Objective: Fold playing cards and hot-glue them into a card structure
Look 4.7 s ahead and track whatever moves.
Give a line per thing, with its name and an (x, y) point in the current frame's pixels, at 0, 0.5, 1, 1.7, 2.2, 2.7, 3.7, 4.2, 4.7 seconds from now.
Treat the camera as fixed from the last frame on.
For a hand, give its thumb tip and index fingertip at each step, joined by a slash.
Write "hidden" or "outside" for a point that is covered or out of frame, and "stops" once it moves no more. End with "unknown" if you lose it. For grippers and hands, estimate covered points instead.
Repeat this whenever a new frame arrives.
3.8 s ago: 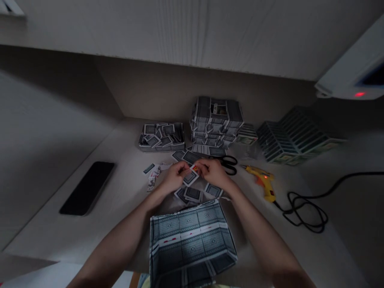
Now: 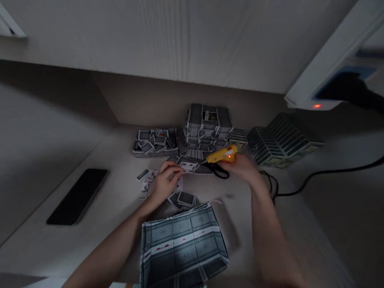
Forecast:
yellow hot glue gun: (225, 155) (206, 155) (206, 155) (208, 154) hidden hidden (250, 178) stops
folded playing card: (189, 167) (182, 162) (181, 162) (181, 162) (178, 161) (172, 155) (180, 163) (187, 169) (189, 171)
small card scrap: hidden hidden hidden hidden hidden hidden (193, 178) (193, 166) (192, 168)
left hand: (181, 172)/(183, 171) (177, 170)/(178, 169) (175, 170)/(177, 169) (174, 170)/(176, 169) (173, 169)/(175, 169) (170, 165)/(169, 164) (173, 169)/(177, 169) (177, 176)/(182, 174) (179, 177)/(184, 176)
right hand: (221, 163)/(225, 161) (206, 162)/(212, 161) (209, 163)/(213, 161) (213, 163)/(214, 161) unknown

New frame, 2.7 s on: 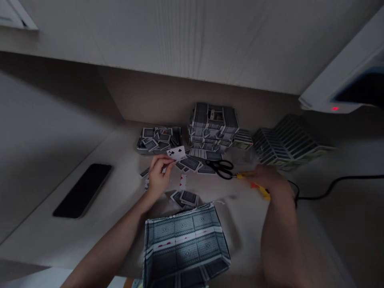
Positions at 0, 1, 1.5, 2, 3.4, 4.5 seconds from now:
folded playing card: (176, 154) (184, 162) (190, 169) (192, 171) (189, 183) (189, 181)
small card scrap: hidden (196, 177) (197, 166) (196, 167) hidden hidden
left hand: (174, 164)/(173, 163) (176, 168)/(180, 168) (180, 174)/(185, 173) (182, 176)/(187, 175) (191, 174)/(189, 179) (188, 172)/(185, 180)

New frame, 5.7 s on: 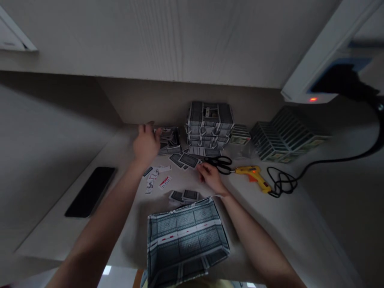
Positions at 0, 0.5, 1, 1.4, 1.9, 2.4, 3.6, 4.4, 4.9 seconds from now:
yellow hot glue gun: (253, 174) (253, 174) (256, 168) (258, 164) (213, 167) (209, 169) stops
folded playing card: (191, 194) (190, 191) (187, 174) (187, 168) (188, 175) (186, 176) stops
left hand: (162, 133)/(158, 127) (189, 199)/(196, 189) (188, 182)/(187, 169) (184, 174)/(184, 164) (182, 172)/(183, 181) (181, 170)/(181, 172) (180, 171)/(179, 177) stops
right hand: (198, 166)/(197, 172) (229, 159)/(235, 161) unknown

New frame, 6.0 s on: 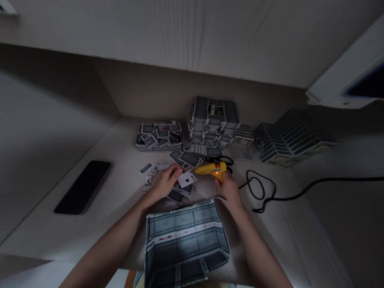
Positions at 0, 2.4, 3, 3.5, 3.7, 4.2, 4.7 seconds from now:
yellow hot glue gun: (214, 170) (218, 172) (210, 154) (200, 157) (195, 158) (194, 157) (189, 157)
long translucent glue stick: hidden hidden hidden hidden hidden (269, 179) (230, 181)
right hand: (218, 178)/(217, 178) (212, 178)/(218, 179) (213, 171)/(208, 160) outside/(259, 257) (296, 209)/(291, 208) (277, 198)/(277, 195) (243, 195)/(240, 193)

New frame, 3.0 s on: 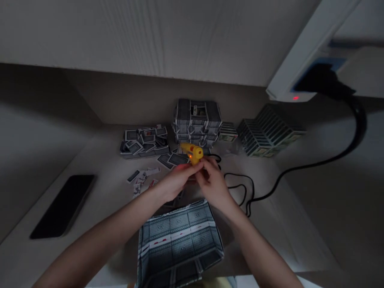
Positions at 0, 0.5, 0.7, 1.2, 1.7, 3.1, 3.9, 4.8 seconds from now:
yellow hot glue gun: (194, 154) (184, 159) (180, 161) (178, 159) (175, 160) (181, 162) (184, 163) (197, 165)
long translucent glue stick: hidden hidden hidden (254, 171) (216, 179) (218, 182) (217, 183) (279, 195)
left hand: (202, 164)/(206, 170) (192, 163)/(199, 166) (186, 164)/(195, 167) (186, 168)/(192, 173) (179, 177)/(172, 187) (182, 181)/(170, 188) (184, 183)/(173, 189) (203, 179)/(204, 184)
right hand: (199, 170)/(194, 160) (266, 274)/(243, 246) (279, 196)/(276, 196) (262, 188)/(262, 186) (229, 190)/(227, 189) (228, 189)/(226, 190) (222, 189)/(222, 191) (201, 177)/(195, 173)

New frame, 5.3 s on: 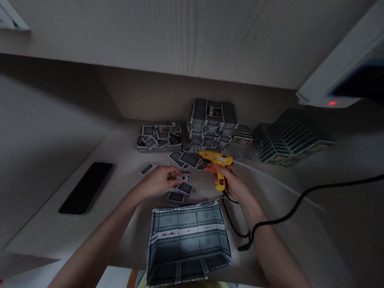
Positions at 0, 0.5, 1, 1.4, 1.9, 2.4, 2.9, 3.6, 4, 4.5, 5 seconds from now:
yellow hot glue gun: (218, 163) (220, 168) (219, 173) (215, 175) (213, 176) (215, 175) (216, 174) (218, 176) (219, 177) (223, 190) (223, 190)
folded playing card: (184, 178) (184, 172) (183, 169) (186, 173) (189, 175) (189, 175) (189, 175) (181, 168) (176, 163) (160, 152) (161, 153)
long translucent glue stick: (278, 182) (277, 177) (282, 185) (292, 188) (291, 186) (296, 189) (296, 189) (277, 181) (265, 175) stops
left hand: (183, 183)/(183, 179) (182, 167)/(185, 165) (179, 167)/(179, 164) (180, 171)/(182, 167) (183, 172)/(184, 168) (183, 172)/(183, 168) (182, 173)/(183, 168) (175, 166)/(175, 161) (170, 163)/(170, 157) (155, 154)/(154, 150) (155, 155)/(155, 150)
right hand: (216, 166)/(209, 167) (214, 173)/(211, 179) (214, 178)/(210, 186) (211, 181)/(210, 186) (210, 182)/(210, 190) (211, 181)/(213, 190) (211, 180)/(212, 186) (215, 186)/(213, 185) (221, 184)/(228, 187) (186, 166)/(182, 164) (173, 169)/(170, 168)

